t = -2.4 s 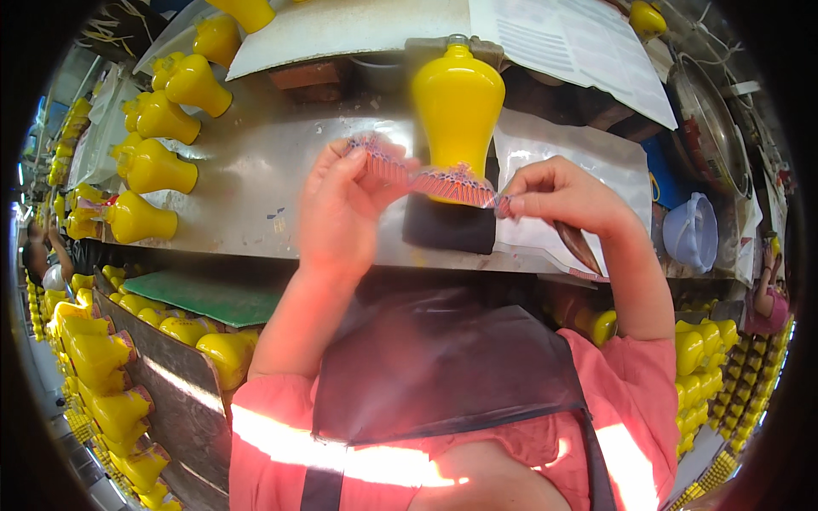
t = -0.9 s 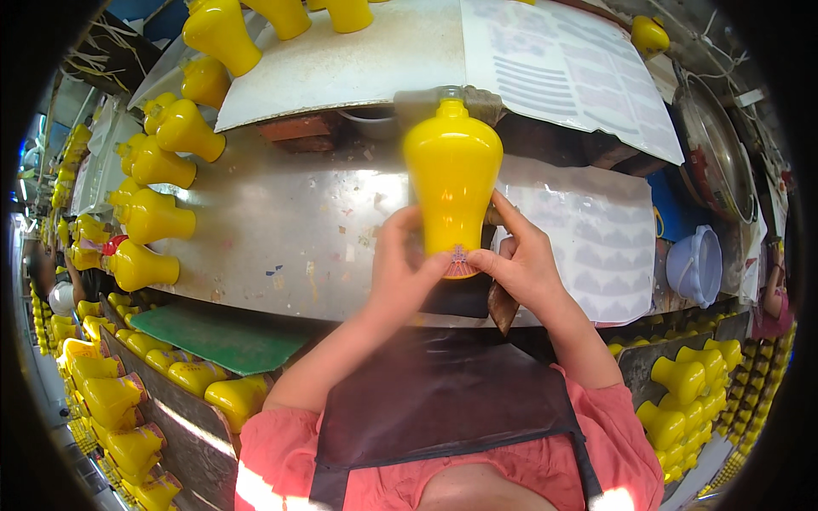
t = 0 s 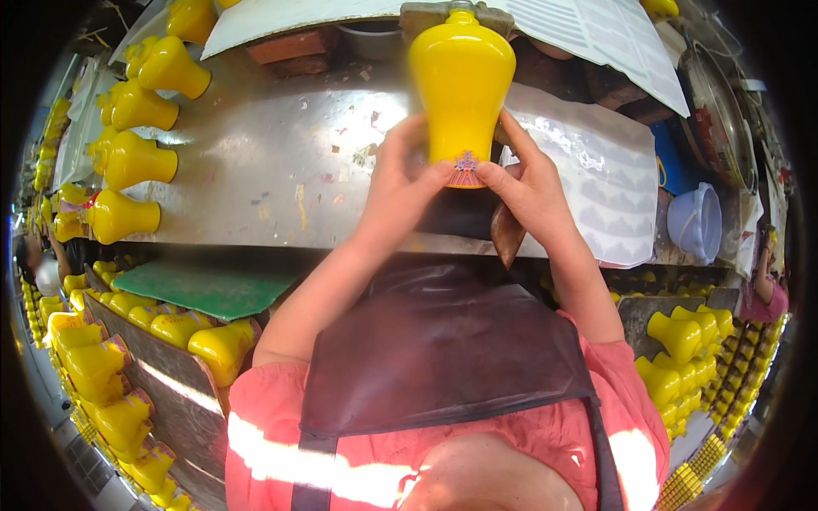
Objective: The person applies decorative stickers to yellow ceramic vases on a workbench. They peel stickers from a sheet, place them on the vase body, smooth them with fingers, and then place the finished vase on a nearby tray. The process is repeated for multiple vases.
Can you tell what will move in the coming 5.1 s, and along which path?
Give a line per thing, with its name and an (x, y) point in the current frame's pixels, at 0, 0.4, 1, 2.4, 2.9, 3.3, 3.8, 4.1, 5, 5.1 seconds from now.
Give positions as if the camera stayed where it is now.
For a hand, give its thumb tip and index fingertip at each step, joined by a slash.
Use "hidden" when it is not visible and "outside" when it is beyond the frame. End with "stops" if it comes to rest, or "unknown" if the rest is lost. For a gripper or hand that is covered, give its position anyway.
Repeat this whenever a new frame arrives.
flat brown scraper: (506, 231) (508, 230) (509, 132) (524, 189) (503, 227) (503, 225) (504, 225) (519, 218) (532, 219) (522, 168)
left hand: (448, 165)/(422, 117) (449, 165)/(423, 119) (458, 175)/(427, 117) (452, 162)/(424, 109) (461, 160)/(427, 113) (457, 158)/(426, 114) (441, 154)/(423, 111) (435, 157)/(413, 111) (448, 206)/(421, 153) (450, 211)/(428, 155)
right hand: (477, 166)/(496, 108) (475, 165)/(496, 109) (522, 133)/(516, 115) (513, 135)/(506, 125) (472, 157)/(474, 133) (473, 156)/(472, 139) (479, 157)/(476, 135) (509, 148)/(498, 129) (533, 171)/(518, 152) (531, 153)/(526, 138)

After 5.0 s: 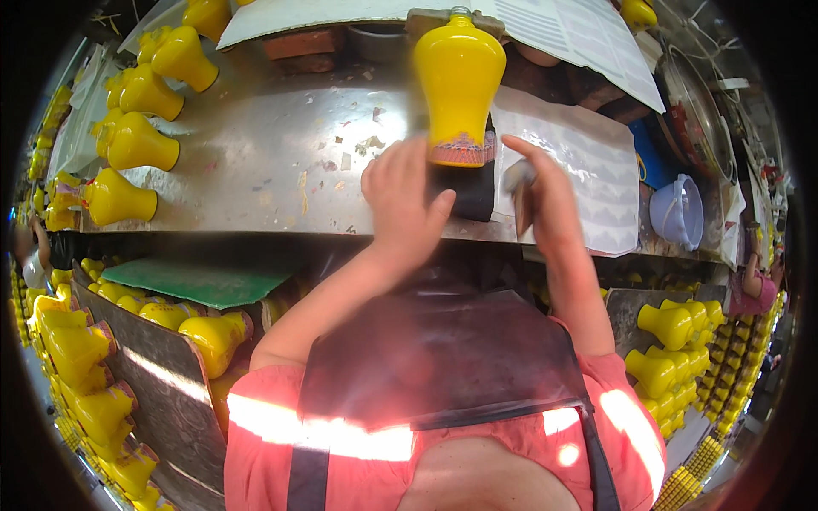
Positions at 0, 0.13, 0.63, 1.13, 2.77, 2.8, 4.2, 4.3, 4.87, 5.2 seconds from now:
flat brown scraper: (523, 204) (512, 157) (504, 146) (495, 134) (480, 211) (480, 211) (505, 204) (507, 206) (496, 210) (505, 215)
left hand: (444, 194)/(421, 142) (445, 198)/(426, 144) (441, 196)/(427, 145) (449, 201)/(433, 145) (451, 172)/(440, 135) (452, 170)/(443, 135) (455, 162)/(437, 94) (454, 164)/(436, 91) (453, 154)/(424, 100) (453, 171)/(430, 100)
right hand: (522, 158)/(507, 145) (520, 142)/(515, 131) (463, 143)/(438, 119) (499, 140)/(505, 112) (455, 159)/(501, 93) (456, 159)/(501, 93) (479, 157)/(487, 140) (479, 153)/(483, 142) (470, 145)/(469, 127) (484, 140)/(470, 119)

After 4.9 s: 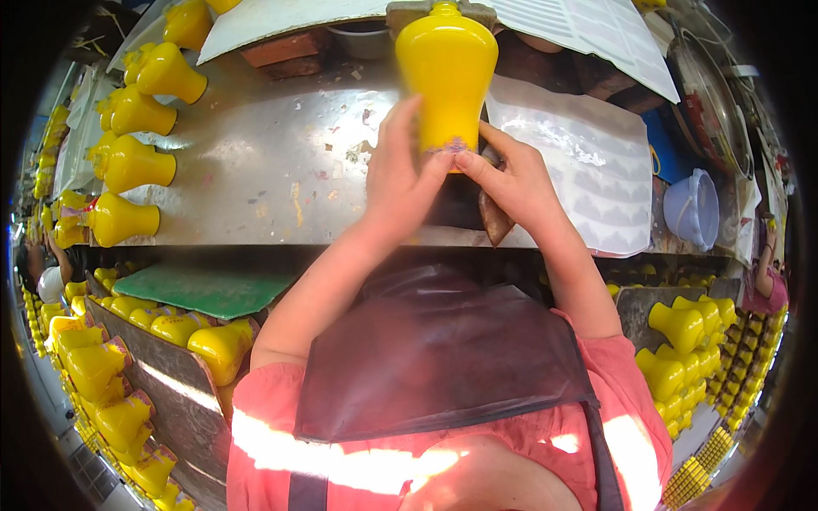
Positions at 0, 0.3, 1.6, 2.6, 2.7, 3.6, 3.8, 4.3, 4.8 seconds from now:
flat brown scraper: (495, 217) (505, 222) (496, 214) (494, 213) (501, 199) (484, 139) (478, 122) (490, 138) (469, 123)
left hand: (447, 158)/(413, 100) (449, 175)/(418, 102) (436, 146)/(405, 87) (457, 162)/(404, 88) (457, 164)/(403, 88) (456, 170)/(417, 101) (453, 169)/(414, 99) (452, 162)/(409, 92) (452, 172)/(424, 97)
right hand: (463, 149)/(465, 126) (479, 143)/(465, 118) (466, 145)/(464, 114) (467, 143)/(464, 111) (484, 127)/(474, 113) (458, 144)/(443, 125) (496, 130)/(488, 103) (490, 143)/(493, 111) (477, 133)/(470, 101)

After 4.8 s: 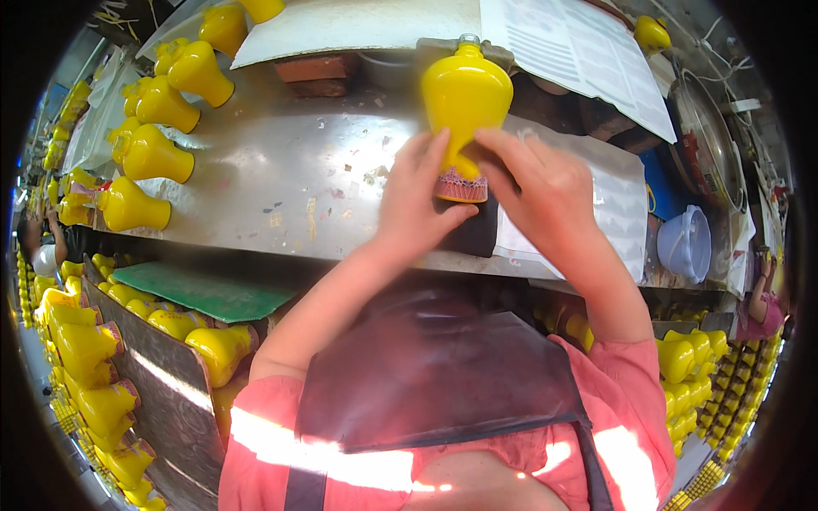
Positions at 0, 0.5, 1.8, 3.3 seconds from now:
flat brown scraper: (483, 156) (510, 186) (477, 194) (496, 212)
left hand: (461, 202)/(443, 129) (465, 196)/(452, 120) (455, 191)/(461, 134) (459, 194)/(458, 126)
right hand: (489, 166)/(486, 136) (504, 184)/(514, 158) (475, 195)/(485, 168) (506, 199)/(510, 181)

